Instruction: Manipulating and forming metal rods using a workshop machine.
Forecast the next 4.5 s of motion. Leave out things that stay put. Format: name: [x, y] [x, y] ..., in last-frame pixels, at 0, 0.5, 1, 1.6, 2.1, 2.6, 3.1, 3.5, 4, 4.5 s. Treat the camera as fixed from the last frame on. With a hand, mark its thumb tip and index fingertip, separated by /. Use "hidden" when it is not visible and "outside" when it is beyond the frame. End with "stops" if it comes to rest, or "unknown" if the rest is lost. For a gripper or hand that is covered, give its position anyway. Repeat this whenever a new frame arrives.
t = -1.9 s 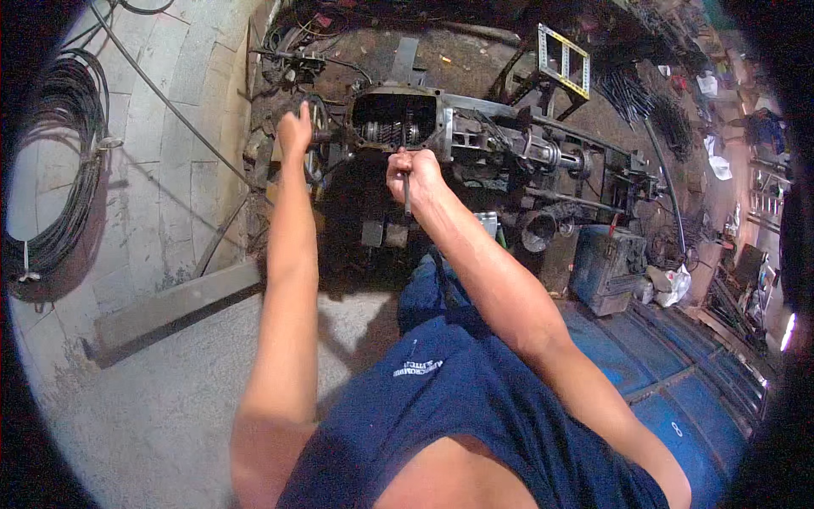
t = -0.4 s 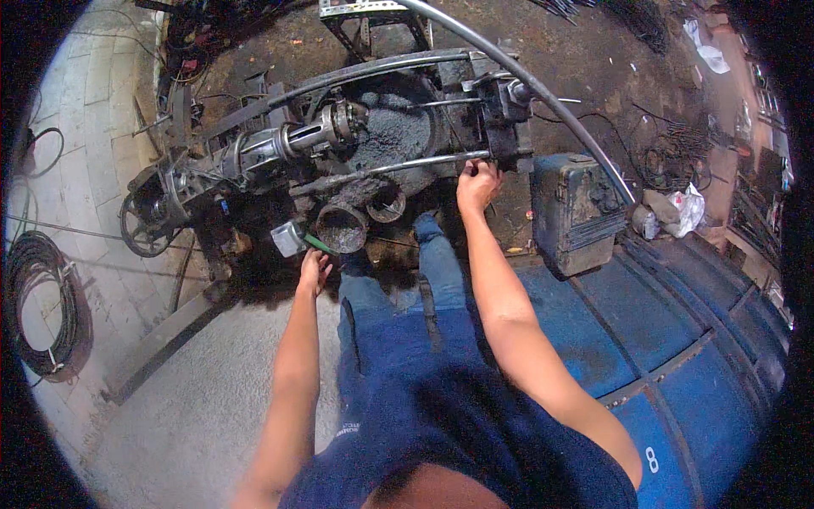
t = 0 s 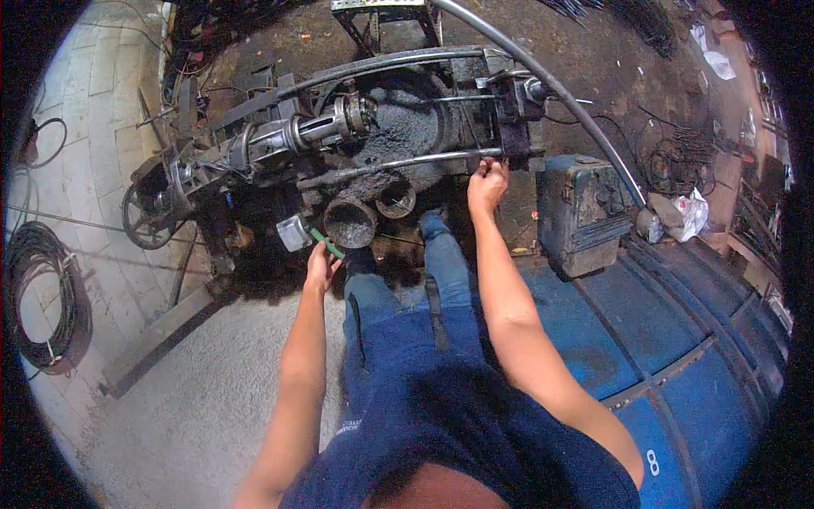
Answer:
sliding vise carriage: [515, 117] [515, 117] [512, 114] [509, 110] [508, 113] [484, 116] [473, 118] [465, 114] [463, 114] [458, 119]
thin dark metal rod: [473, 132] [487, 140] [487, 161] hidden hidden hidden hidden hidden hidden hidden
left hand: [321, 242]/[328, 238] [307, 247]/[320, 246] [286, 204]/[294, 207] [296, 96]/[299, 90] [293, 96]/[297, 90] [292, 95]/[297, 89] [294, 96]/[298, 87] [291, 101]/[295, 84] [292, 102]/[294, 84] [287, 108]/[290, 90]
right hand: [485, 161]/[487, 162] [490, 172]/[495, 168] [534, 70]/[528, 63] [504, 73]/[495, 68] [502, 73]/[494, 67] [479, 67]/[465, 69] [467, 69]/[460, 76] [468, 71]/[452, 74] [468, 74]/[452, 75] [463, 72]/[446, 78]

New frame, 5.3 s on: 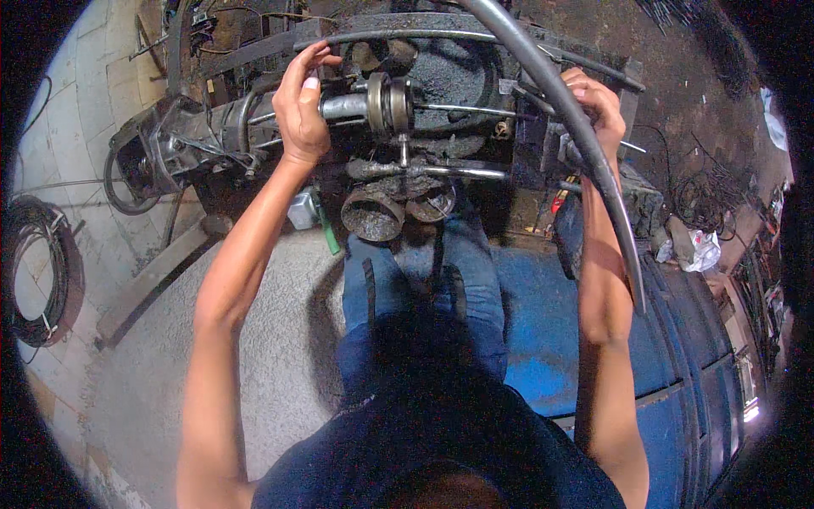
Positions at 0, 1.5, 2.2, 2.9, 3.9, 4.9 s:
long steel handle bar: [575, 121] [575, 121] [575, 121] [575, 121] [575, 121] [575, 85]
sliding vise carriage: [547, 143] [548, 131] [549, 133] [546, 141] [548, 106] [540, 169]
green switch lever: [329, 234] [329, 234] [329, 234] [329, 234] [329, 234] [321, 204]
left hand: [314, 79]/[322, 43] [321, 55]/[323, 33] [324, 59]/[332, 31] [320, 80]/[325, 41] [333, 61]/[323, 32] [332, 203]/[322, 197]
right hand: [581, 95]/[554, 90] [567, 75]/[550, 74] [558, 95]/[564, 84] [594, 118]/[561, 98] [598, 84]/[595, 74] [554, 73]/[573, 67]

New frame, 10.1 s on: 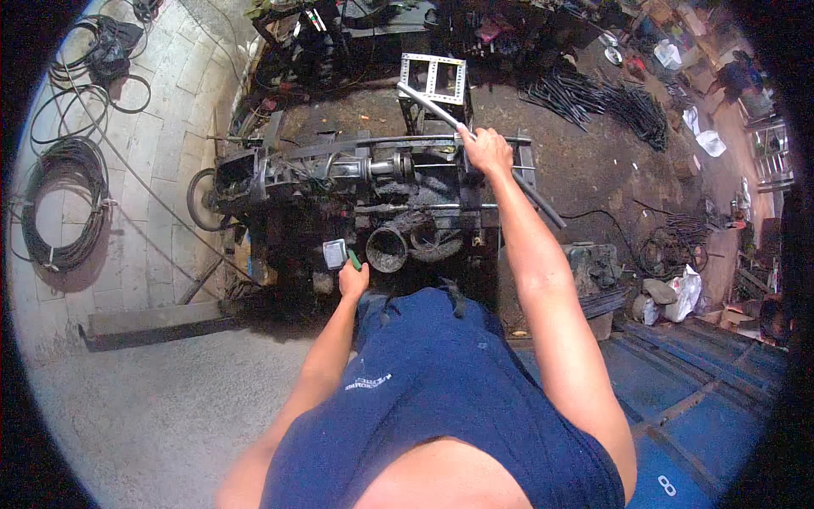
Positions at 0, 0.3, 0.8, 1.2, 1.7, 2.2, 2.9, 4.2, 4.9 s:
wooden-handled brush: hidden hidden hidden hidden hidden hidden hidden [498, 230] [427, 209]
right hand: [462, 127]/[478, 136] [458, 128]/[476, 137] [460, 128]/[477, 137] [458, 128]/[475, 139] [458, 127]/[475, 137] [459, 127]/[476, 137] [459, 128]/[475, 139] [501, 243]/[504, 251] [437, 227]/[440, 223]

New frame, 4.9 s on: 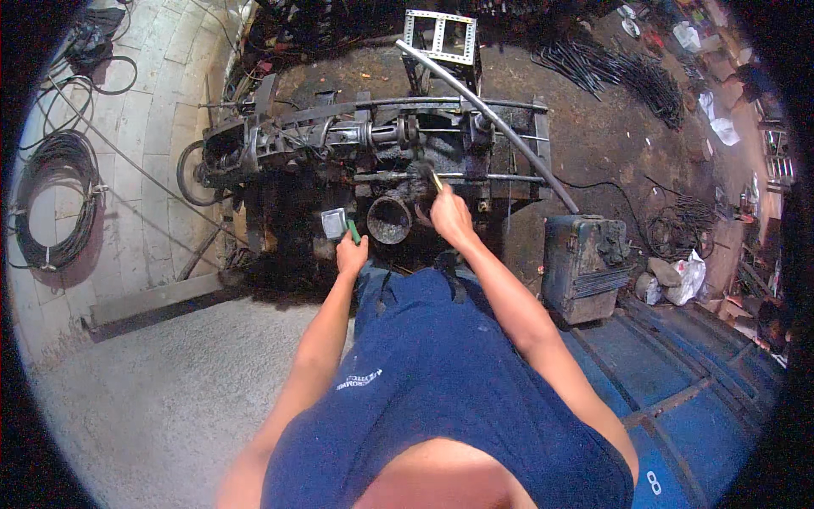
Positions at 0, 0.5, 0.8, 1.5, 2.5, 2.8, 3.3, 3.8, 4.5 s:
wooden-handled brush: [434, 178] [516, 199] [528, 187] hidden hidden hidden hidden hidden hidden
right hand: [443, 198]/[447, 193] [518, 216]/[512, 215] [530, 194]/[534, 194] [471, 90]/[485, 92] [465, 87]/[480, 101] stops

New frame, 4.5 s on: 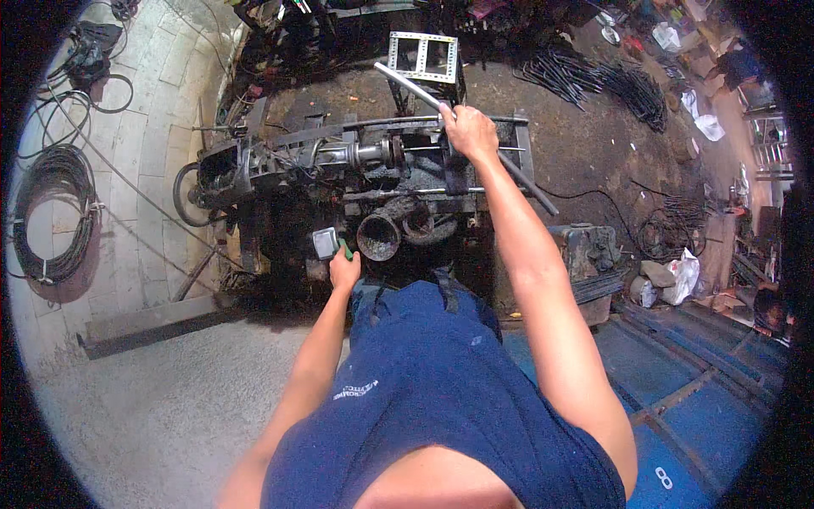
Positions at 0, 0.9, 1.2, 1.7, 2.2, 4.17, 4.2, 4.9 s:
right hand: [444, 107]/[458, 120] [441, 117]/[454, 122] [441, 116]/[453, 122] [442, 118]/[453, 122] [478, 210]/[482, 203] [506, 221]/[504, 219] [504, 218]/[504, 217] [423, 130]/[426, 123]

